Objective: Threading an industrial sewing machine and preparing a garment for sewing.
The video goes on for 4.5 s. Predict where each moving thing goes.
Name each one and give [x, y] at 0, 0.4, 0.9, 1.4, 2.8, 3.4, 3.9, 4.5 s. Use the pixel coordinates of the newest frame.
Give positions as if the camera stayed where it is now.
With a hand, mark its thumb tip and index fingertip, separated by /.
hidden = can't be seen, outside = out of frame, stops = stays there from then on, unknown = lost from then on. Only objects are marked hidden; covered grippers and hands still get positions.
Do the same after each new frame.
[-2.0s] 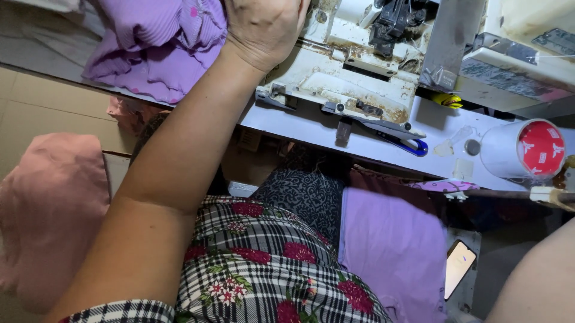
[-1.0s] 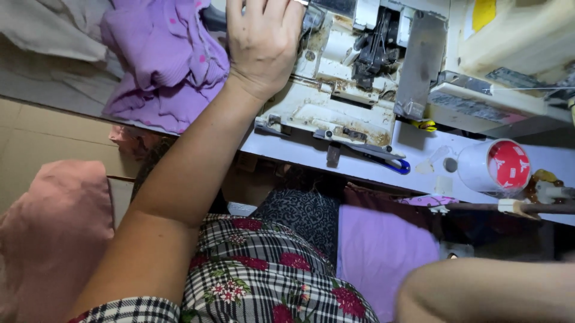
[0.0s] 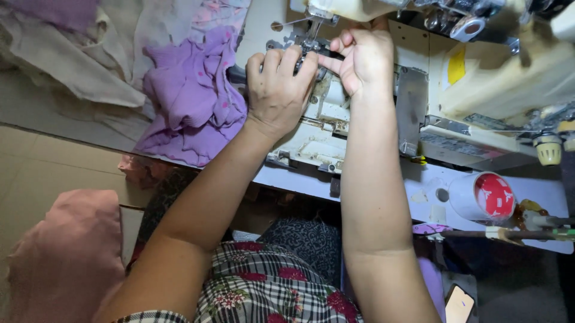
thin white sewing thread: [295, 22] [295, 22] [314, 61] [313, 61] [332, 78] [304, 71] [288, 70] [275, 87]
left hand: [314, 61]/[310, 58] [326, 80]/[331, 55] [304, 70]/[303, 70] [306, 71]/[306, 67] [315, 96]/[318, 84] [275, 75]/[283, 72] [252, 72]/[264, 75] [264, 87]/[270, 77]
right hand: [348, 34]/[358, 5] [363, 31]/[369, 17] [346, 37]/[344, 49] [346, 42]/[354, 16] [346, 31]/[354, 54] [331, 75]/[331, 75] [324, 71]/[329, 75] [309, 110]/[311, 119]

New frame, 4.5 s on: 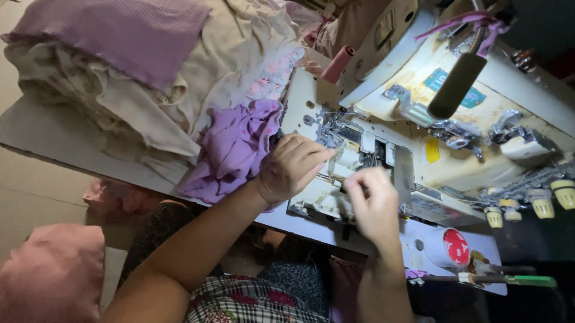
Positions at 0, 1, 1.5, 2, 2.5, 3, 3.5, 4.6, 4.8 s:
thin white sewing thread: [338, 163] [331, 163] [334, 168] [336, 168] [335, 166] [334, 166] [333, 161] [353, 138] [345, 137]
left hand: [324, 160]/[332, 155] [331, 183]/[334, 179] [333, 184]/[335, 181] [333, 185]/[336, 181] [334, 186]/[332, 184] [331, 187]/[332, 185] [336, 180]/[335, 173] [339, 139]/[328, 132] [344, 137]/[327, 133]
right hand: [350, 178]/[349, 184] [361, 135]/[373, 118] [359, 139]/[370, 117] [353, 145]/[370, 116] [352, 128]/[349, 130] [347, 126]/[343, 135] [344, 126]/[342, 130] [373, 151]/[373, 141] [417, 232]/[412, 229]

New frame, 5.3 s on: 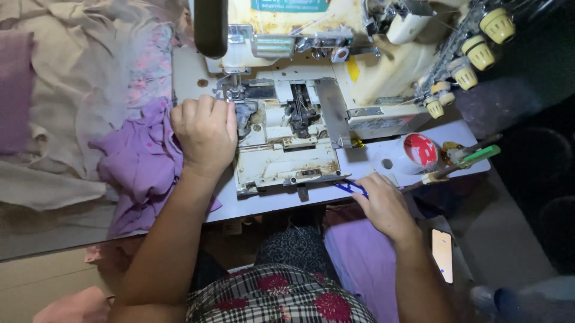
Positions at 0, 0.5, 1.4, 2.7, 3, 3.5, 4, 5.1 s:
blue thread snips: [350, 188] [343, 188] [302, 141] [263, 123] [258, 119] [270, 121] [329, 160] [330, 144]
thin white sewing thread: [234, 101] [234, 113] [228, 140] [228, 126] [229, 125] [229, 126] hidden hidden
left hand: [232, 103]/[223, 115] [240, 119]/[233, 125] [229, 167]/[226, 169] [223, 140]/[223, 136] [225, 140]/[225, 135] [224, 141]/[224, 137] [222, 142]/[223, 138] [215, 146]/[215, 143]
right hand: [353, 194]/[355, 184] [343, 197]/[346, 185] [305, 144]/[297, 132] [265, 122]/[263, 114] [261, 119]/[259, 111] [272, 120]/[271, 112] [338, 168]/[329, 153] [336, 155]/[330, 149]

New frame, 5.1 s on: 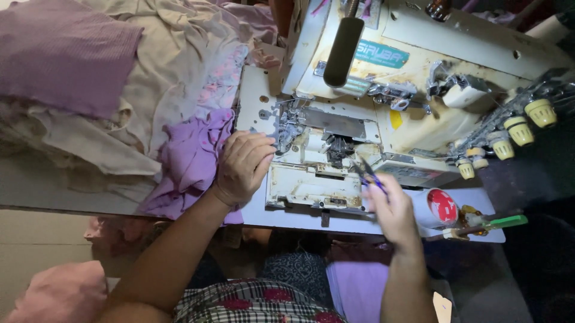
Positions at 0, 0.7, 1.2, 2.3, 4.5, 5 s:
blue thread snips: [369, 177] [379, 198] hidden hidden [382, 200] [382, 200]
cream hinged machine front cover: [314, 190] [314, 190] [314, 190] [327, 178] [344, 157] [344, 157]
left hand: [274, 153]/[273, 151] [283, 142]/[279, 147] [287, 190]/[284, 190] [238, 198]/[247, 199] [302, 159]/[297, 157] [302, 163]/[300, 168]
right hand: [370, 188]/[365, 182] [372, 192]/[379, 180] [340, 152]/[353, 123] [349, 192]/[336, 191] unknown

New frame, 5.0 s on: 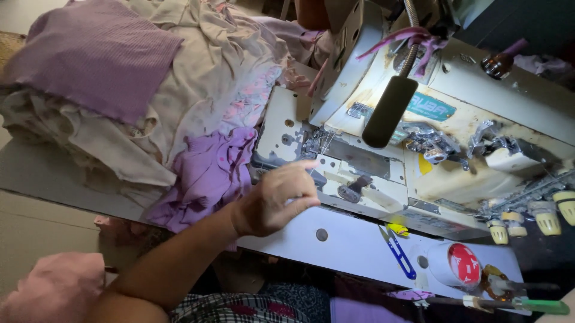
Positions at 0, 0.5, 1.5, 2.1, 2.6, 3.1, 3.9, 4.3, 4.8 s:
blue thread snips: [398, 252] [398, 252] [398, 252] [376, 247] [335, 240] stops
thin white sewing thread: hidden hidden [317, 275] hidden hidden [321, 167] [337, 159] [290, 182] [317, 144]
left hand: [318, 203]/[315, 206] [301, 208]/[296, 216] [324, 212]/[325, 219] [316, 208]/[317, 213] [320, 214]/[318, 218] [316, 222]/[316, 222] [293, 167]/[294, 169] [301, 136]/[305, 135] [313, 138]/[313, 139]

